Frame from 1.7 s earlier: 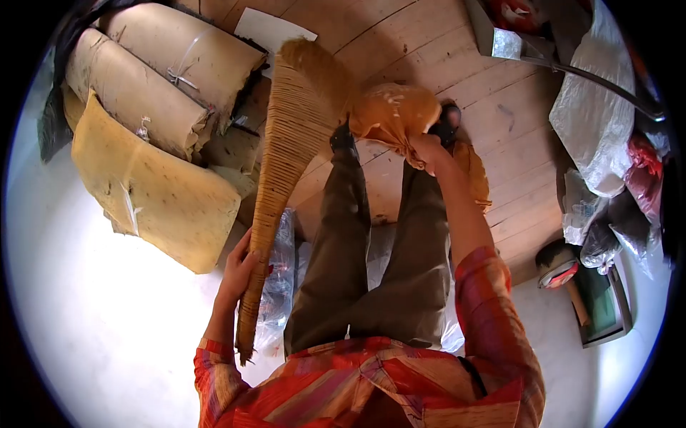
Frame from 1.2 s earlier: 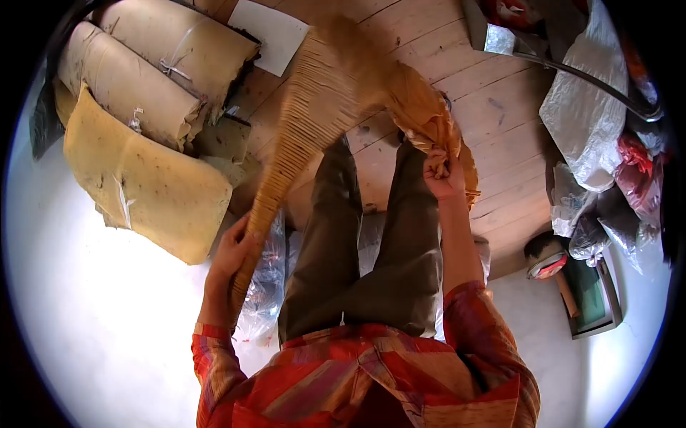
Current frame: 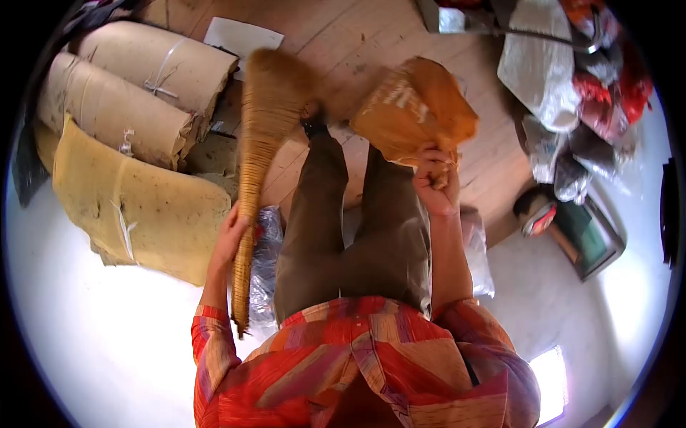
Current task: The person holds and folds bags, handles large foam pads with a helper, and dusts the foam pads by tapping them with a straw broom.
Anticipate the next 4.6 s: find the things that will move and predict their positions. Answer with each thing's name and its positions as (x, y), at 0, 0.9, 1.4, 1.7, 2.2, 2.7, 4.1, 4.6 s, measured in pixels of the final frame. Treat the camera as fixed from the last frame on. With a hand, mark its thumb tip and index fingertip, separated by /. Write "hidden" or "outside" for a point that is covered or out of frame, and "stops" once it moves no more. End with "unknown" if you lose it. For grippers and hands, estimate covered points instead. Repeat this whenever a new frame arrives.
straw broom: (257, 160) (323, 185) (367, 194) (388, 205) (389, 205) (386, 203) (394, 214) (394, 214)
smaller orange cloth bag: (413, 112) (394, 184) (403, 168) (409, 172) (422, 162) stops
larger orange cloth bag: (438, 144) (438, 144) (438, 144) (438, 144) (436, 148) (433, 145) (452, 160) (452, 165)
left hand: (247, 219)/(249, 204) (306, 228)/(306, 226) (355, 231)/(349, 226) (376, 237)/(372, 232) (390, 236)/(375, 221) (388, 234)/(372, 220) (450, 193)/(449, 184) (439, 172)/(439, 171)
right hand: (445, 146)/(443, 143) (419, 217)/(415, 215) (431, 184)/(431, 183) (445, 189)/(442, 190) (426, 169)/(428, 176) (442, 160)/(434, 160) (465, 195)/(466, 191) (468, 207)/(471, 199)

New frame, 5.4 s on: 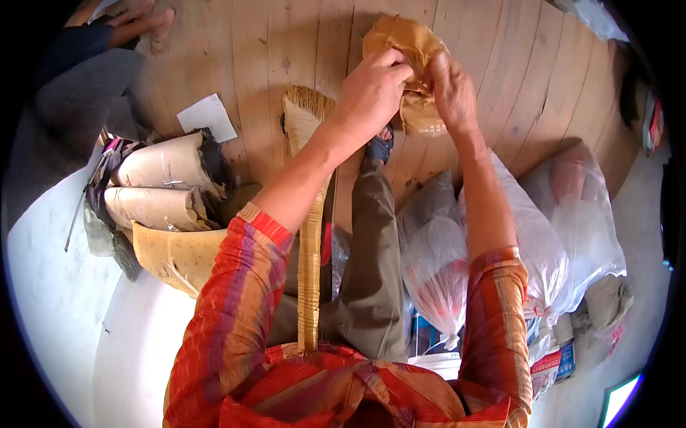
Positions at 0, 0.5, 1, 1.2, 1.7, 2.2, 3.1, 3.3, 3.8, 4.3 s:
larger orange cloth bag: (405, 48) (403, 47) (396, 69) (384, 75) (380, 67) (381, 69) (387, 68) (392, 68) (367, 68) (374, 64)
left hand: (398, 80)/(402, 77) (391, 98)/(404, 87) (322, 178)/(312, 153) (384, 145)/(378, 118) (354, 69)/(351, 71) (395, 104)/(395, 90) (344, 85)/(355, 86) (340, 85)/(348, 86) (371, 80)/(376, 75) (341, 76)/(348, 73)
right hand: (437, 57)/(429, 69) (384, 96)/(385, 91) (398, 109)/(397, 129) (389, 90)/(383, 112) (385, 78)/(377, 74) (408, 81)/(405, 78) (445, 50)/(435, 40) (454, 62)/(445, 52) (385, 78)/(375, 60) (386, 52)/(385, 61)

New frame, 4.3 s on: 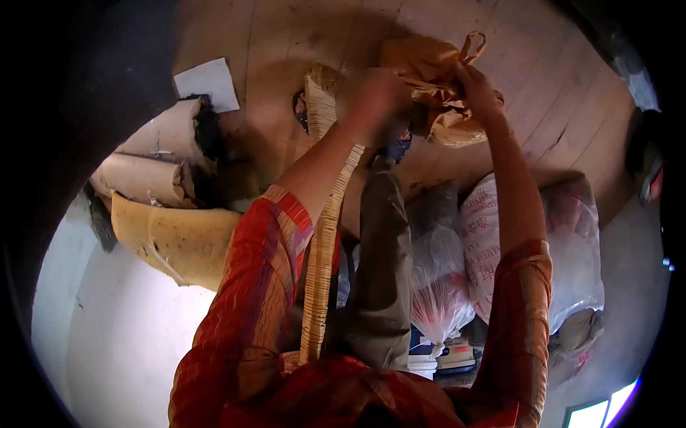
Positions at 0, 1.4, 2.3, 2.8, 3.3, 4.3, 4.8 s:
larger orange cloth bag: (426, 66) (434, 61) (431, 75) (427, 64) (424, 64) (443, 77) (438, 76)
left hand: (403, 76)/(407, 73) (456, 87)/(461, 81) (430, 77)/(429, 75) (438, 92)/(443, 81) (452, 84)/(454, 75) (456, 75)/(461, 68) (425, 97)/(430, 80)
right hand: (458, 65)/(450, 72) (451, 93)/(446, 79) (443, 77)/(450, 89) (451, 103)/(452, 97) (467, 74)/(460, 56) (469, 92)/(468, 82) (484, 115)/(493, 97)

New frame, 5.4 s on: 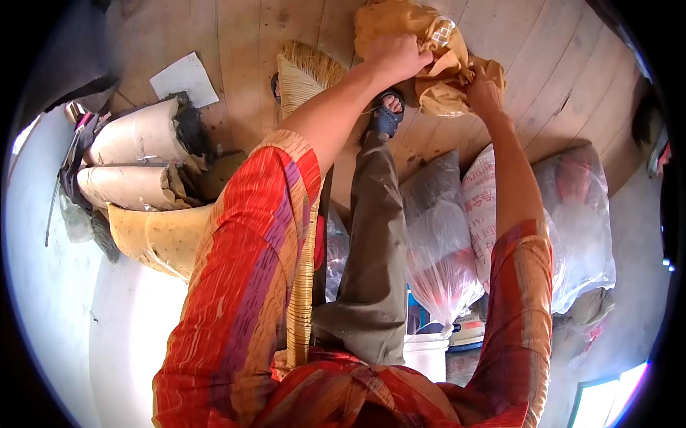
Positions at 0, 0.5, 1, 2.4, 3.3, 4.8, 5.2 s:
straw broom: (309, 230) (309, 230) (309, 230) (502, 208) (417, 188) (251, 267) (273, 249)
smaller orange cloth bag: (456, 90) (430, 127) (458, 96) (448, 249) (433, 244) (420, 322) (385, 328)
larger orange cloth bag: (411, 32) (410, 53) (405, 53) (498, 244) (490, 228) (491, 322) (441, 340)
left hand: (428, 55)/(408, 49) (433, 82)/(413, 79) (430, 111)/(429, 88) (498, 240)/(486, 184) (368, 277)/(403, 191) (233, 314)/(236, 278) (254, 271)/(262, 244)
right hand: (467, 82)/(474, 72) (451, 119)/(449, 114) (435, 93)/(425, 94) (472, 264)/(474, 259) (486, 251)/(485, 258) (502, 330)/(505, 320) (475, 356)/(481, 345)

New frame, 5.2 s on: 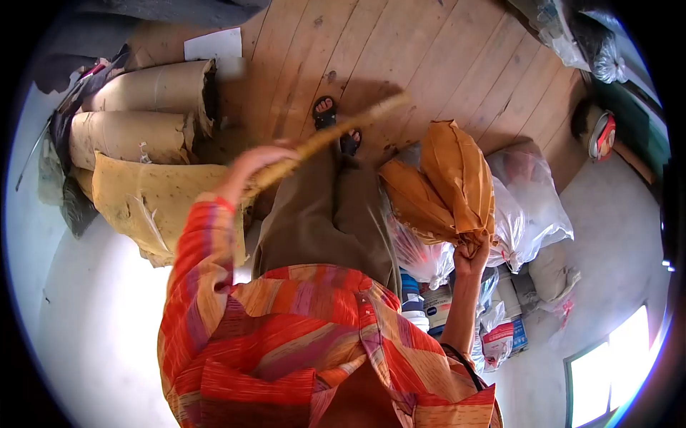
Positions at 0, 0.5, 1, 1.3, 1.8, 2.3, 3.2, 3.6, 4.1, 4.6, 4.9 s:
straw broom: (316, 142) (260, 142) (280, 123) (482, 97) (477, 87) (363, 106) (411, 176) (332, 219) (272, 308) (255, 303) (300, 260)
smaller orange cloth bag: (411, 195) (436, 174) (496, 172) (494, 157) (490, 138) (487, 124) hidden hidden hidden hidden hidden
larger orange cloth bag: (458, 177) (483, 154) (538, 152) (543, 166) (531, 148) (518, 118) (510, 128) hidden hidden hidden hidden
left hand: (297, 158)/(300, 147) (232, 204)/(233, 193) (270, 188)/(274, 188) (470, 136)/(452, 116) (471, 97)/(454, 89) (365, 150)/(351, 141) (417, 212)/(403, 197) (345, 237)/(353, 228) (340, 341)/(311, 318) (314, 296)/(290, 300) (399, 274)/(359, 281)
right hand: (481, 233)/(481, 223) (495, 202)/(498, 204) (520, 186)/(519, 182) (523, 196)/(521, 191) (520, 177)/(520, 177) (516, 141)/(517, 144) (504, 187)/(497, 183) (517, 175)/(513, 158) (448, 57)/(438, 55) outside outside

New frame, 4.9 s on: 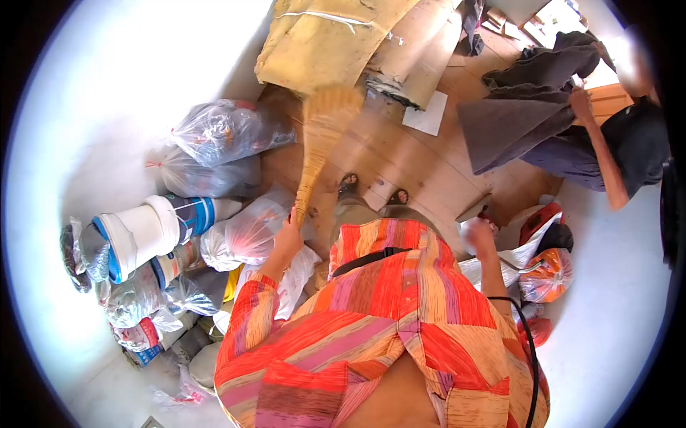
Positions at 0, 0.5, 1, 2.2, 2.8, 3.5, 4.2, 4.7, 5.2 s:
straw broom: (313, 166) (307, 73) (316, 152) (255, 141) (315, 203) (340, 171) (334, 155) (296, 171) (283, 166)
left hand: (299, 235)/(292, 207) (271, 129)/(279, 96) (273, 185)/(287, 165) (253, 208)/(240, 177) (315, 235)/(313, 217) (332, 210)/(324, 193) (324, 183)/(321, 167) (295, 200)/(296, 192) (287, 189)/(289, 185)
right hand: (472, 227)/(470, 220) (461, 226)/(457, 223) (433, 262)/(431, 261) (437, 211)/(436, 206) (586, 161)/(644, 100) unknown

